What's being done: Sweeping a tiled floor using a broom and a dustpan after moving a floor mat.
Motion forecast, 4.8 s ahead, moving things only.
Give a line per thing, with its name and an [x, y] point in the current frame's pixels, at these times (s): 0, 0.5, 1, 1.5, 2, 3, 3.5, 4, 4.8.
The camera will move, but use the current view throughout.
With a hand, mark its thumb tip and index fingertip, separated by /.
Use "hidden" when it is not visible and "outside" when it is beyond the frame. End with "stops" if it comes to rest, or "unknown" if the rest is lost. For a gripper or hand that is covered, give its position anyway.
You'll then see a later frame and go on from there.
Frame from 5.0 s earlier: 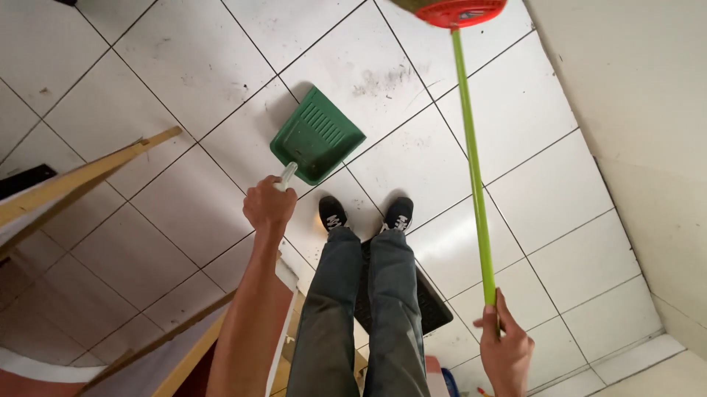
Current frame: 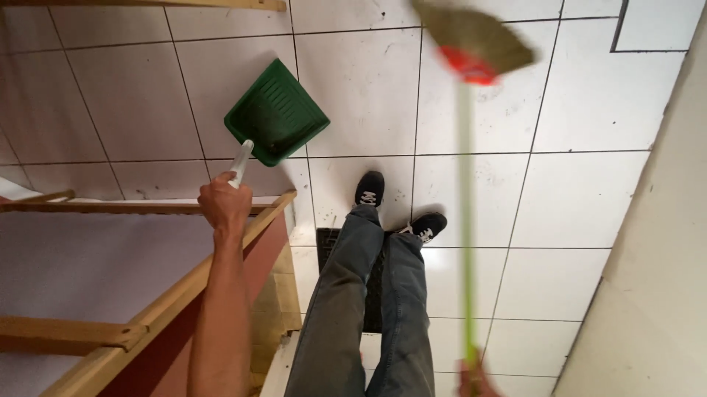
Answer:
grass broom with green handle and red collar: [466, 94] [510, 91] [613, 84] [491, 103] [601, 112] [547, 205] [523, 285] outside outside
green dustpan with long white handle: [273, 119] [262, 128] [322, 132] [339, 119] [368, 118] [385, 184] [399, 285] [389, 387] [378, 358]
left hand: [243, 186]/[236, 178] [238, 199]/[234, 184] [276, 220]/[273, 208] [272, 248]/[270, 234] [286, 274]/[278, 258] [290, 340]/[288, 328] outside outside outside

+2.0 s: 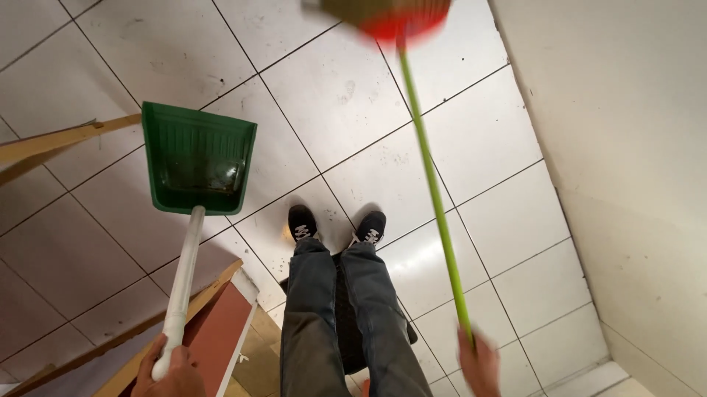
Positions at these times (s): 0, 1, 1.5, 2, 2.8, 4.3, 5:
grass broom with green handle and red collar: [405, 66] [425, 160] [406, 242] outside [486, 387] [465, 273] [447, 251]
green dustpan with long white handle: [199, 174] [216, 222] [238, 305] outside [288, 384] [396, 388] outside
left hand: [183, 348]/[169, 337] outside outside outside outside outside outside
right hand: [463, 317]/[463, 333] outside [447, 386]/[434, 385] outside outside outside [548, 376]/[532, 351]

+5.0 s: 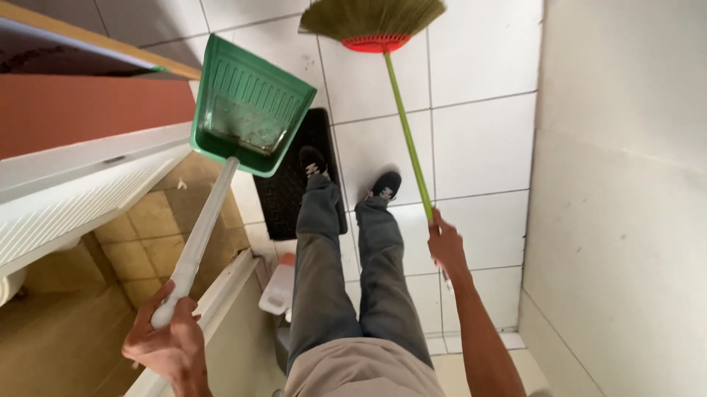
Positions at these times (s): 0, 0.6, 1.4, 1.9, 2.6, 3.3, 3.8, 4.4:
grass broom with green handle and red collar: [390, 68] [370, 28] outside [440, 68] outside [284, 1] outside outside
green dustpan with long white handle: [247, 124] [209, 49] outside outside outside outside outside outside
left hand: [188, 309]/[173, 289] [159, 230]/[143, 209] [110, 113]/[107, 101] [114, 85]/[109, 76] [101, 68]/[101, 64] [76, 138]/[58, 124] [183, 149]/[161, 137] [120, 52]/[101, 39]

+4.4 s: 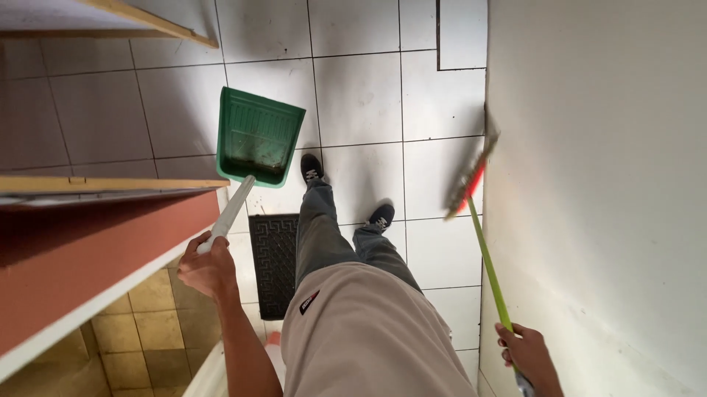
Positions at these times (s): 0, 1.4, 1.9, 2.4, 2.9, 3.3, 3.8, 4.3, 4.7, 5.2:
grass broom with green handle and red collar: [474, 213] outside [326, 100] outside [354, 91] [376, 80] [439, 67] [407, 154] [462, 118] [397, 189]
green dustpan with long white handle: [256, 148] [211, 119] [202, 88] [226, 89] [219, 102] [247, 88] [253, 118] [275, 149] [287, 154] [232, 176]
left hand: [222, 245]/[211, 237] [179, 192]/[177, 193] [167, 163]/[162, 162] [172, 161]/[169, 161] [175, 170]/[170, 169] [189, 155]/[184, 153] [185, 189]/[183, 185] [210, 213]/[208, 213] [210, 229]/[207, 228] [186, 277]/[176, 276]
right hand: [497, 325]/[495, 334] [273, 30]/[278, 45] [360, 202]/[363, 212] [348, 77]/[346, 81] [360, 212]/[358, 222] [368, 236]/[379, 238] [422, 160]/[408, 175] [403, 296]/[405, 284] [434, 231]/[433, 224] [412, 322]/[413, 311]

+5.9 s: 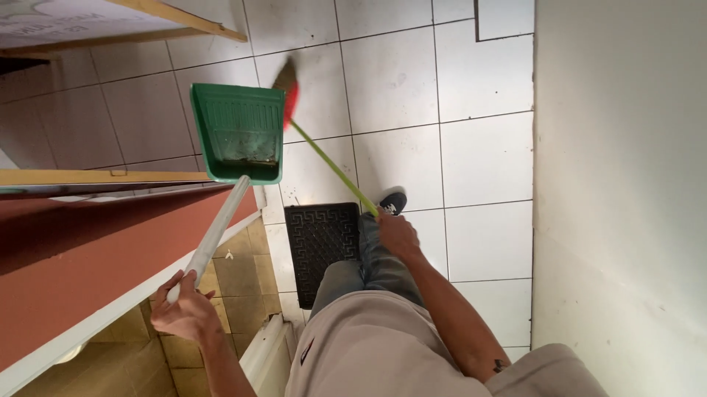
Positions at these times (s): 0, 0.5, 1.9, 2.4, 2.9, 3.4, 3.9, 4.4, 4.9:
grass broom with green handle and red collar: [302, 132] [402, 172] [361, 148] [281, 197] [367, 178] [452, 221] [491, 75] [425, 166] [410, 235]
green dustpan with long white handle: [241, 144] [232, 153] [233, 123] [213, 101] [222, 127] [253, 152] [312, 206] [327, 296] [374, 349]
left hand: [196, 275]/[187, 273] [191, 271]/[187, 272] [180, 236]/[178, 236] [151, 196]/[152, 198] [165, 210]/[164, 209] [195, 219]/[194, 220] [271, 316]/[267, 317] [336, 388]/[336, 390] outside
right hand: [385, 223]/[380, 211] [475, 310]/[475, 298] [441, 311]/[447, 290] [374, 304]/[375, 284] [435, 336]/[446, 322] outside [500, 149]/[508, 134] [499, 268]/[500, 257] [547, 334]/[543, 303]

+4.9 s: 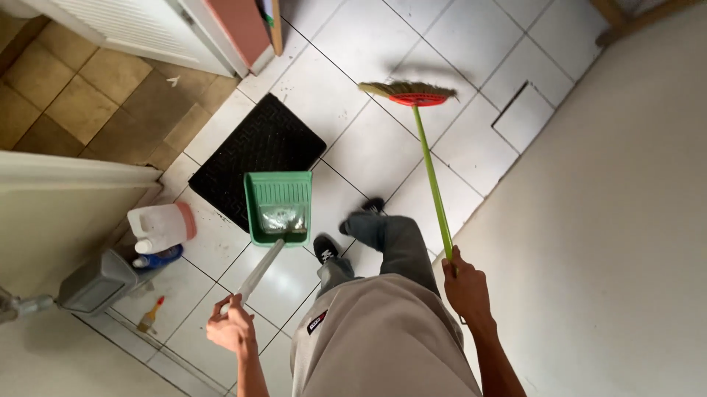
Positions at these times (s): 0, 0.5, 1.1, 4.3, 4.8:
grass broom with green handle and red collar: [419, 121] [336, 113] [448, 136] [425, 125] hidden
green dustpan with long white handle: [278, 214] [258, 261] [327, 221] [302, 187] [297, 196]
left hand: [235, 298]/[235, 296] [267, 361]/[264, 360] [322, 290]/[319, 289] [308, 228]/[305, 226] [308, 227]/[306, 228]
right hand: [446, 260]/[453, 247] [420, 186]/[418, 177] [557, 254]/[558, 250] [484, 265]/[497, 247] unknown

